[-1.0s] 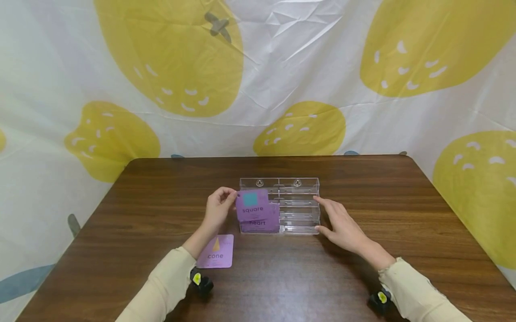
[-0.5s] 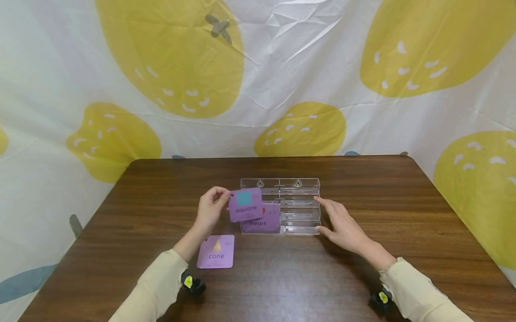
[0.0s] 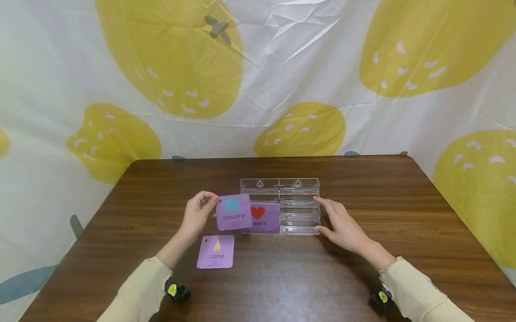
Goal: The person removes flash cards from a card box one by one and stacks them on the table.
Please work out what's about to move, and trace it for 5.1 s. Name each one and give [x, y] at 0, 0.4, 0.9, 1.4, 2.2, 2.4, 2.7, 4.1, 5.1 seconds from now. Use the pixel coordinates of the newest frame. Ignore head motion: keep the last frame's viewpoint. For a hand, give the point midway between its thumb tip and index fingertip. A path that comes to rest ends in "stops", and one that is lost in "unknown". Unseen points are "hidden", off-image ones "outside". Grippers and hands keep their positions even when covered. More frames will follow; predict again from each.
purple square flash card: [234, 212] [225, 218] [213, 231] [214, 242] [215, 249] stops
left hand: [223, 196] [214, 202] [206, 212] [209, 221] [211, 229] [211, 230] [211, 231] [218, 219] [241, 207]

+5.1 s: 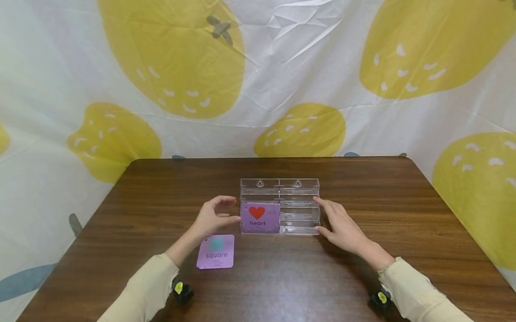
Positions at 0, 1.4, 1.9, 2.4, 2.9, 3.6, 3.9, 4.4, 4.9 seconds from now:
purple heart flash card: [260, 218] [260, 219] [260, 219] [260, 220] [259, 218] [257, 204] [255, 199] [249, 199] [244, 204]
left hand: [241, 206] [249, 208] [248, 208] [250, 207] [249, 205] [246, 193] [242, 189] [237, 189] [233, 195]

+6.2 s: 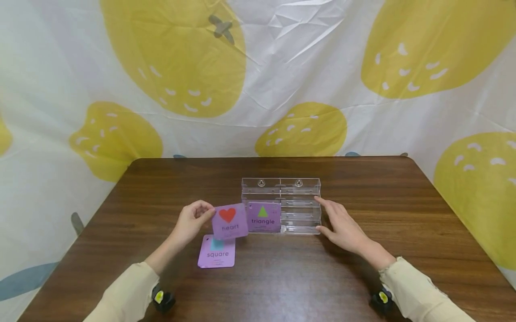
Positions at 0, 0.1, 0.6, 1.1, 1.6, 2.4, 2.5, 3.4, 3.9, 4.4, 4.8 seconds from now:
purple heart flash card: [230, 222] [229, 224] [226, 234] [218, 237] [216, 247] stops
left hand: [220, 208] [220, 209] [219, 215] [213, 219] [212, 228] [212, 233] [212, 233] [209, 233] [210, 223] [219, 212] [229, 210]

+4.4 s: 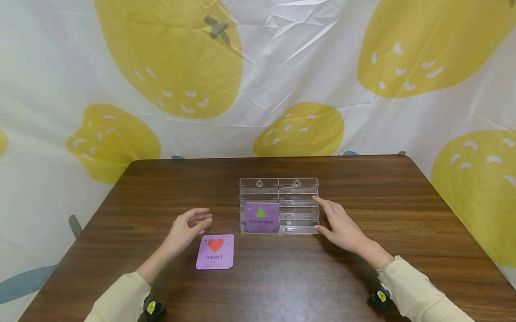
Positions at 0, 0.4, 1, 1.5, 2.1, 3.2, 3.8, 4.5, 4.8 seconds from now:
purple triangle flash card: [262, 217] [262, 217] [262, 217] [262, 217] [262, 217] [262, 218] [258, 216] [256, 212] [256, 209]
left hand: [217, 213] [227, 210] [241, 208] [248, 206] [253, 204] [252, 207] [248, 201] [246, 198] [246, 196]

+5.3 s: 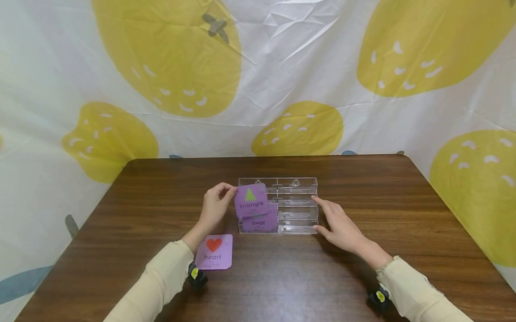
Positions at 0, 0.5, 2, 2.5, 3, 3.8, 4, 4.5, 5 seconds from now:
purple triangle flash card: [252, 200] [244, 195] [220, 205] [214, 211] [208, 222] [208, 240] [209, 242] [213, 249] [213, 250]
left hand: [240, 188] [233, 183] [213, 189] [206, 194] [202, 203] [204, 219] [205, 221] [209, 228] [209, 230]

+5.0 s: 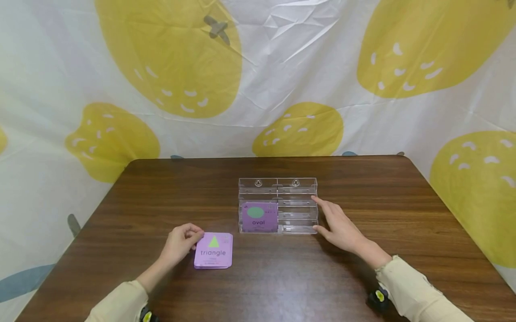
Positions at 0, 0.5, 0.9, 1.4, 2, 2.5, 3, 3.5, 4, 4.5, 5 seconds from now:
left hand: [209, 230] [209, 231] [207, 230] [203, 220] [215, 213] [225, 206] [236, 207] [245, 206] stops

